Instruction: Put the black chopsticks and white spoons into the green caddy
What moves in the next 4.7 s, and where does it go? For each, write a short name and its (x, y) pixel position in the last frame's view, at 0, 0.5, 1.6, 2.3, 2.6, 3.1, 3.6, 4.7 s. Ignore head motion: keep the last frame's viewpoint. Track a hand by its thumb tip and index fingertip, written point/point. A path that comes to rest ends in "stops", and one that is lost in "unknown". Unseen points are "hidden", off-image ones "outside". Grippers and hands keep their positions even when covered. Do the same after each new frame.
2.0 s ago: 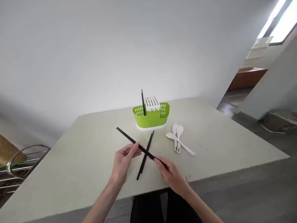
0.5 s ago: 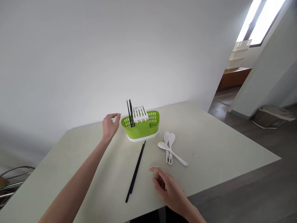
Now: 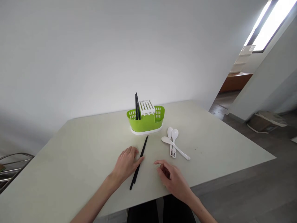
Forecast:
pair of black chopsticks: (139, 162) (119, 152) (140, 145) (137, 139) (108, 91) (132, 104) (136, 106) hidden
long white spoon: (175, 147) (175, 147) (175, 147) (175, 147) (175, 147) (175, 147) (175, 147) (170, 143)
left hand: (142, 157)/(138, 156) (118, 155)/(118, 159) (146, 148)/(144, 149) (139, 140)/(139, 142) (120, 98)/(117, 99) (135, 110)/(132, 110) (133, 109)/(131, 110) (112, 138)/(115, 144)
right hand: (157, 168)/(153, 165) (157, 168)/(153, 166) (159, 164)/(156, 157) (163, 162)/(157, 162) (160, 164)/(154, 161) (160, 164)/(154, 165) (159, 165)/(153, 166) (169, 144)/(172, 143)

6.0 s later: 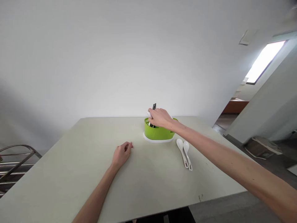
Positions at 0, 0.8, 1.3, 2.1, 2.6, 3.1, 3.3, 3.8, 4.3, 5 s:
white soup spoon: (188, 154) (188, 154) (188, 154) (190, 152) (181, 123) (148, 118) (147, 120) (146, 120) (149, 119) hidden
left hand: (132, 143)/(132, 150) (132, 145)/(133, 152) (133, 145)/(133, 151) (135, 144)/(133, 151) (135, 147)/(133, 154) stops
right hand: (152, 118)/(151, 116) (144, 122)/(149, 125) (186, 145)/(183, 148) (189, 149)/(188, 140) (181, 118)/(181, 120) (155, 118)/(149, 114) (153, 123)/(148, 120) (144, 129)/(146, 118) (160, 135)/(155, 125) (181, 146)/(185, 138)

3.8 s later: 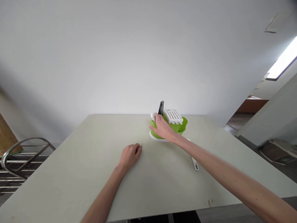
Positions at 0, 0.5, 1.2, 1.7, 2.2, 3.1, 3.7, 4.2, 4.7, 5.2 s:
green utensil caddy: (168, 129) (168, 129) (168, 129) (168, 129) (168, 129) (168, 129) (169, 128) (169, 128) (169, 127) (186, 122)
white soup spoon: (194, 162) (194, 162) (191, 150) (173, 139) (158, 116) (156, 116) hidden hidden hidden hidden
right hand: (151, 126)/(153, 116) (169, 134)/(163, 123) (190, 146)/(193, 138) (171, 135)/(170, 134) (162, 118)/(157, 114) (153, 125)/(153, 112) (155, 130)/(154, 113) (187, 138)/(185, 127) (188, 140)/(180, 128) (202, 137)/(195, 123)

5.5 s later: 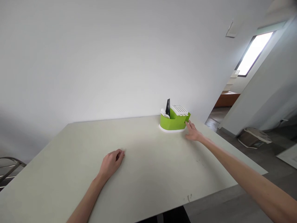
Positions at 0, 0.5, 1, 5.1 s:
left hand: (124, 152)/(121, 159) (123, 153)/(120, 161) (121, 169)/(120, 177) (124, 178)/(121, 186)
right hand: (186, 135)/(185, 121) (174, 152)/(174, 144) (174, 162)/(173, 152) (182, 130)/(186, 119)

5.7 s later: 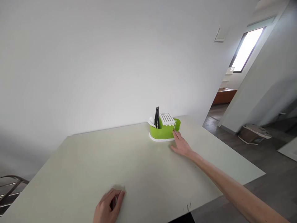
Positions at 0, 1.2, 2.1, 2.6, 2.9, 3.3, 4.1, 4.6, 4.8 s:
green utensil caddy: (164, 131) (149, 141) stops
bundle of black chopsticks: (157, 118) (157, 118) (132, 115) (92, 153) (77, 182) (75, 188) (79, 184) (69, 192) (65, 199)
left hand: (125, 193)/(123, 201) (135, 120)/(131, 121) (119, 104)/(123, 107) (92, 131)/(89, 136) (92, 151)/(87, 157) (90, 158)/(90, 161) (89, 169)/(84, 162) (78, 192)/(79, 178) (72, 202)/(75, 185)
right hand: (172, 145)/(172, 130) (170, 164)/(168, 152) (170, 163)/(168, 153) (171, 165)/(169, 155) (171, 167)/(169, 156) stops

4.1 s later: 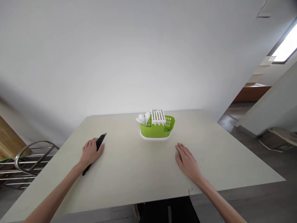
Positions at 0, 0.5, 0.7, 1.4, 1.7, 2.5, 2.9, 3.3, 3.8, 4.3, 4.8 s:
bundle of black chopsticks: (95, 154) (88, 159) (85, 163) stops
bunch of white spoons: (143, 119) (143, 119) (143, 119) (143, 119) (145, 117) (146, 117) (147, 119) (148, 118) (147, 115) (143, 106) (131, 100)
left hand: (103, 144)/(98, 138) (94, 160)/(95, 150) (90, 167)/(91, 155) (138, 125)/(136, 116) (147, 121)/(144, 112) (147, 120)/(148, 116) (150, 124)/(150, 117) (150, 122)/(148, 121) (148, 116)/(146, 117) (145, 101)/(142, 103) (130, 91)/(128, 97)

